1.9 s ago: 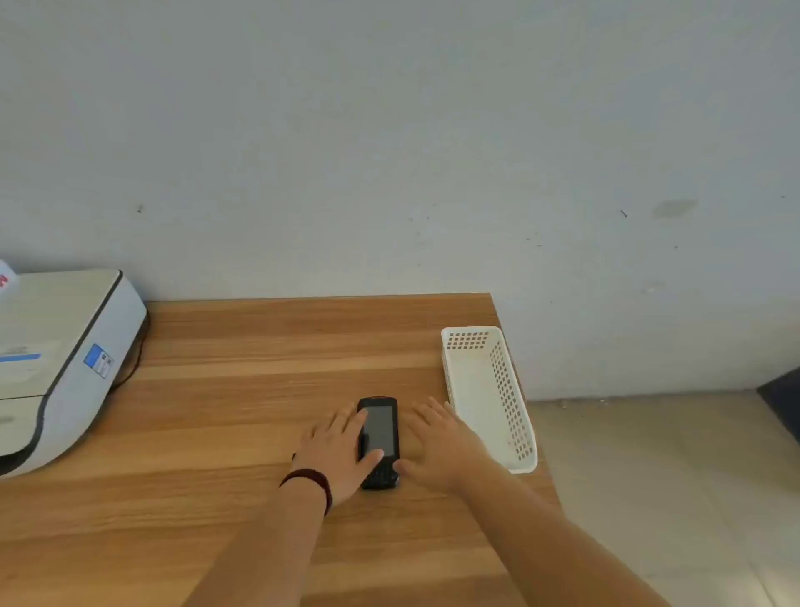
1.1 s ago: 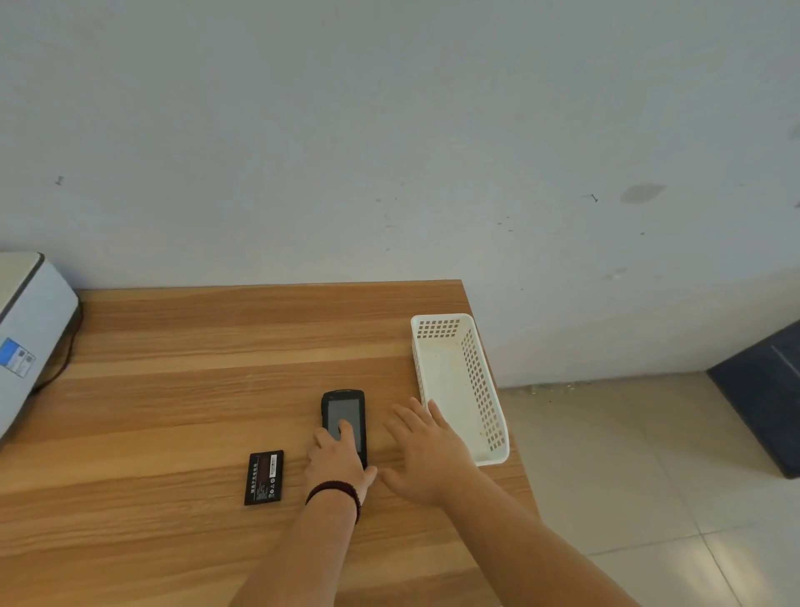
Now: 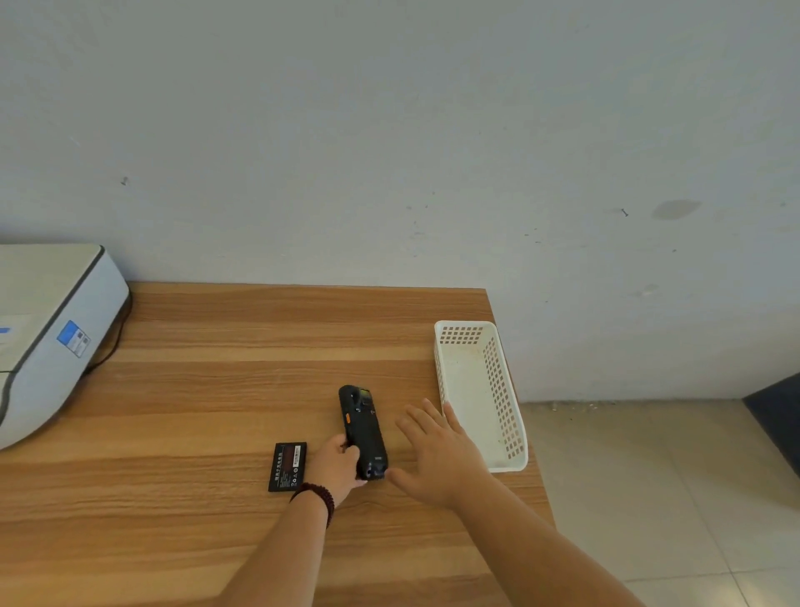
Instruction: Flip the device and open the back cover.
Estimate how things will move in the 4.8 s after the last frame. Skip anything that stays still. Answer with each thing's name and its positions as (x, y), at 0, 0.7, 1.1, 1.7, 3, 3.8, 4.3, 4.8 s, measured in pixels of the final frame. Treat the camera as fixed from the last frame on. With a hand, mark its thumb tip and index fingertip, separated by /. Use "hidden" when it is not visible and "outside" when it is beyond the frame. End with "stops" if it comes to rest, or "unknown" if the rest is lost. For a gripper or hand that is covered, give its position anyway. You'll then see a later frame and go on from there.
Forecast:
left hand: (356, 452)/(366, 443) (363, 455)/(342, 426) (367, 453)/(346, 424) (352, 445)/(335, 405) (349, 405)/(353, 402) (349, 405)/(352, 403) (347, 411)/(354, 399) (346, 405)/(352, 398)
right hand: (388, 464)/(396, 408) (389, 460)/(397, 406) (386, 463)/(392, 408) (356, 452)/(369, 407) (379, 411)/(375, 404) (380, 414)/(376, 404) (379, 415)/(375, 405) (380, 421)/(374, 407)

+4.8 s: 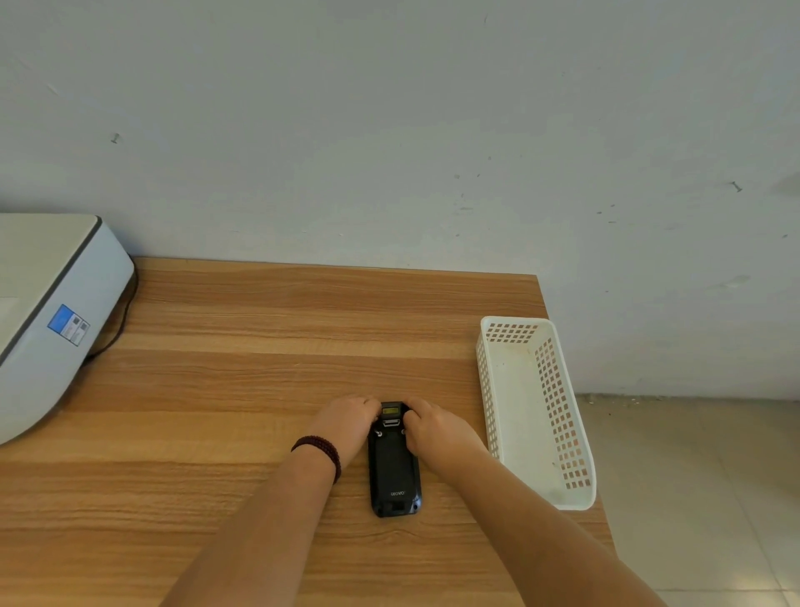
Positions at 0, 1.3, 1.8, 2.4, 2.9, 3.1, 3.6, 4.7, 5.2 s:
left hand: (374, 413)/(381, 404) (373, 430)/(369, 427) (371, 429)/(370, 429) (386, 430)/(387, 400) (388, 433)/(384, 389) (388, 433)/(385, 390) (387, 432)/(382, 386) (385, 434)/(376, 426) (384, 430)/(376, 422)
right hand: (413, 431)/(406, 414) (415, 431)/(412, 447) (412, 427)/(413, 436) (410, 418)/(405, 416) (403, 430)/(397, 415) (399, 432)/(394, 417) (418, 437)/(410, 423) (412, 433)/(407, 427) (412, 425)/(412, 430)

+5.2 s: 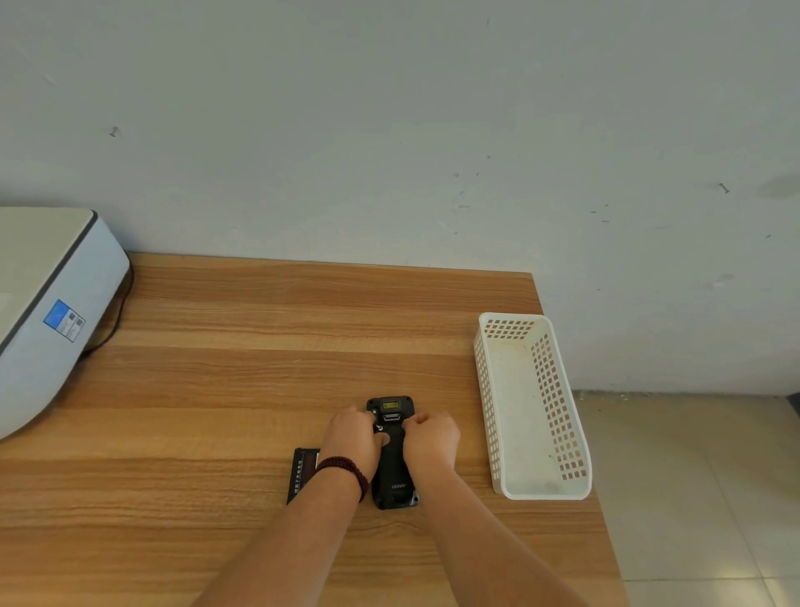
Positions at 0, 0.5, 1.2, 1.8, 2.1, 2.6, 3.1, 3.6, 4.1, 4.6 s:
left hand: (384, 425)/(376, 417) (372, 410)/(369, 400) (377, 408)/(383, 410) (377, 415)/(380, 407) (372, 413)/(380, 400) (367, 416)/(378, 401) (367, 416)/(382, 398) (376, 411)/(372, 416) (372, 426)/(371, 431) (370, 424)/(371, 427)

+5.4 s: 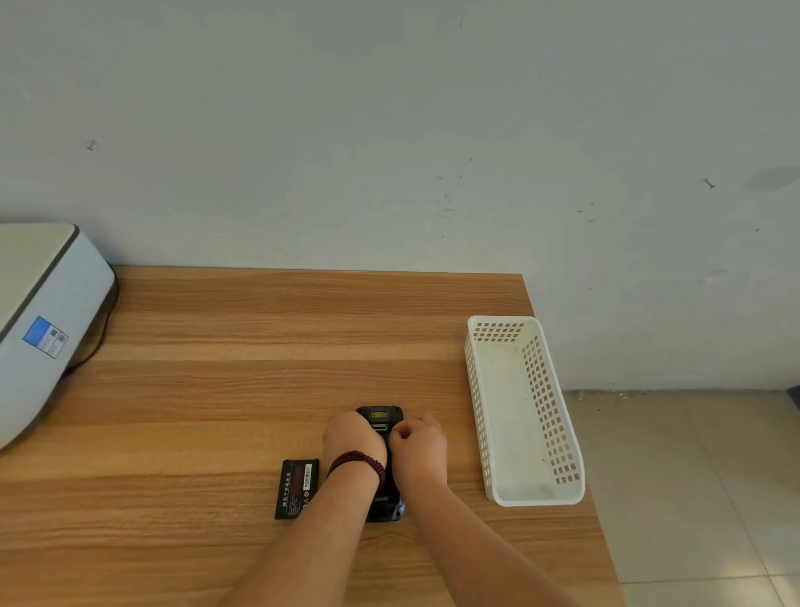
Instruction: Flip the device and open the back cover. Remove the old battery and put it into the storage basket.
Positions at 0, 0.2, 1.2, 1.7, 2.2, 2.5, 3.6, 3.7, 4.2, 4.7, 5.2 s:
black handheld device: (389, 461) (387, 460) (375, 461) (369, 457) (368, 455) (369, 453) (378, 465) (379, 465) (380, 464) (371, 466) (368, 466)
black back cover: (389, 483) (389, 483) (369, 481) (364, 469) (365, 462) (366, 459) (413, 471) (414, 475) (418, 462) (442, 475) (442, 475)
left hand: (363, 436)/(362, 434) (363, 435)/(362, 432) (386, 521)/(359, 436) (382, 519)/(356, 433) (380, 519)/(360, 424) (380, 520)/(359, 424) (387, 516)/(356, 437) (389, 517)/(359, 436) (384, 518)/(358, 437) (385, 519)/(360, 448) (377, 515)/(354, 450)
right hand: (402, 429)/(391, 438) (401, 430)/(392, 438) (363, 469)/(378, 433) (357, 464)/(381, 425) (357, 462)/(380, 426) (355, 461)/(381, 424) (405, 448)/(426, 432) (406, 452)/(426, 435) (416, 455)/(432, 426) (372, 463)/(380, 434) (380, 492)/(368, 454)

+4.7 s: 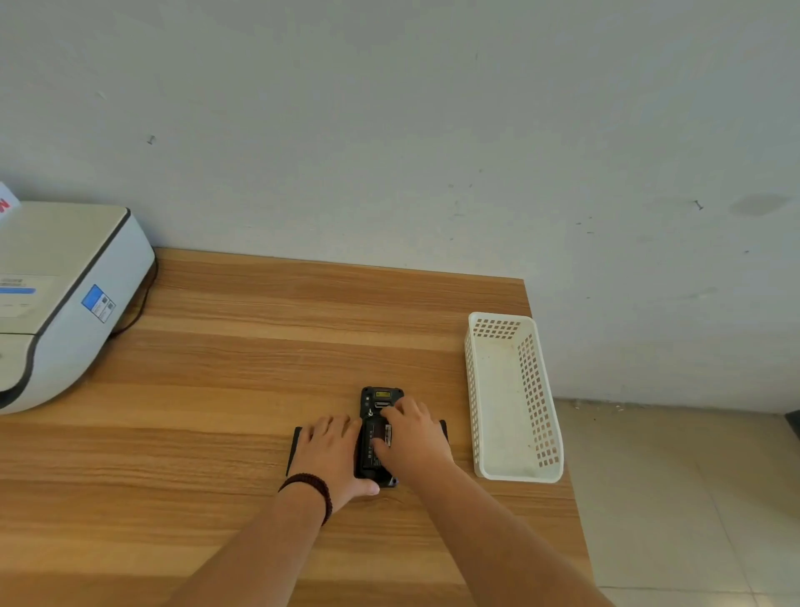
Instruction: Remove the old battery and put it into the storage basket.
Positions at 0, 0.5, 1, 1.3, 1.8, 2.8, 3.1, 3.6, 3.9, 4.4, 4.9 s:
black battery with label: (375, 443) (371, 447) (371, 450) (373, 452) (373, 448) (374, 436) (404, 412) (504, 384) (494, 395) (489, 403) (493, 410)
left hand: (383, 481)/(364, 420) (376, 478)/(359, 421) (377, 484)/(362, 423) (377, 486)/(365, 418) (375, 486)/(366, 414) (356, 478)/(357, 426) (362, 469)/(355, 428) (382, 478)/(367, 445) (382, 470)/(366, 435) (378, 465)/(360, 434) (378, 464)/(361, 433)
right hand: (375, 432)/(383, 409) (380, 459)/(371, 426) (383, 447)/(376, 424) (378, 474)/(374, 436) (372, 478)/(369, 430) (373, 458)/(386, 433) (391, 421)/(413, 393) (492, 395)/(510, 370) (487, 405)/(500, 381) (484, 410)/(494, 394) (492, 399)/(506, 381)

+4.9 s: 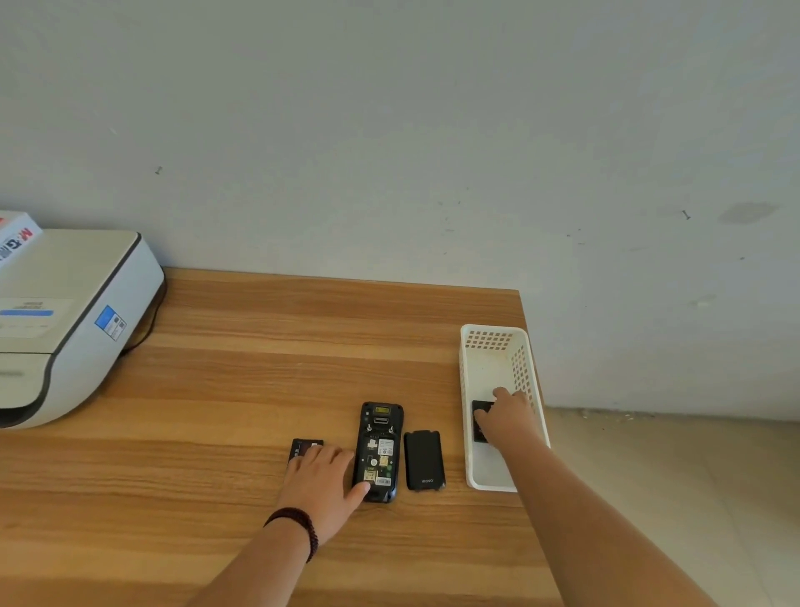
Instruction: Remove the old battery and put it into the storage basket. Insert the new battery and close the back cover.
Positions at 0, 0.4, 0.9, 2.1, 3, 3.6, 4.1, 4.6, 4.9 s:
black battery with label: (302, 451) (306, 454) (310, 458) (318, 457) (383, 451) (384, 454) (380, 461) stops
left hand: (369, 474)/(354, 444) (347, 471)/(336, 440) (311, 472)/(300, 444) (323, 474)/(300, 445) (389, 473)/(373, 443) (394, 468)/(381, 453) (371, 480)/(374, 442) (368, 470)/(372, 444) (366, 465)/(373, 440)
right hand: (482, 409)/(497, 391) (435, 374)/(441, 355) (374, 462)/(390, 436) (380, 478)/(392, 451) (397, 455)/(395, 446) (394, 479)/(381, 453) (384, 482)/(381, 450) (385, 469)/(381, 443) (385, 469)/(382, 443)

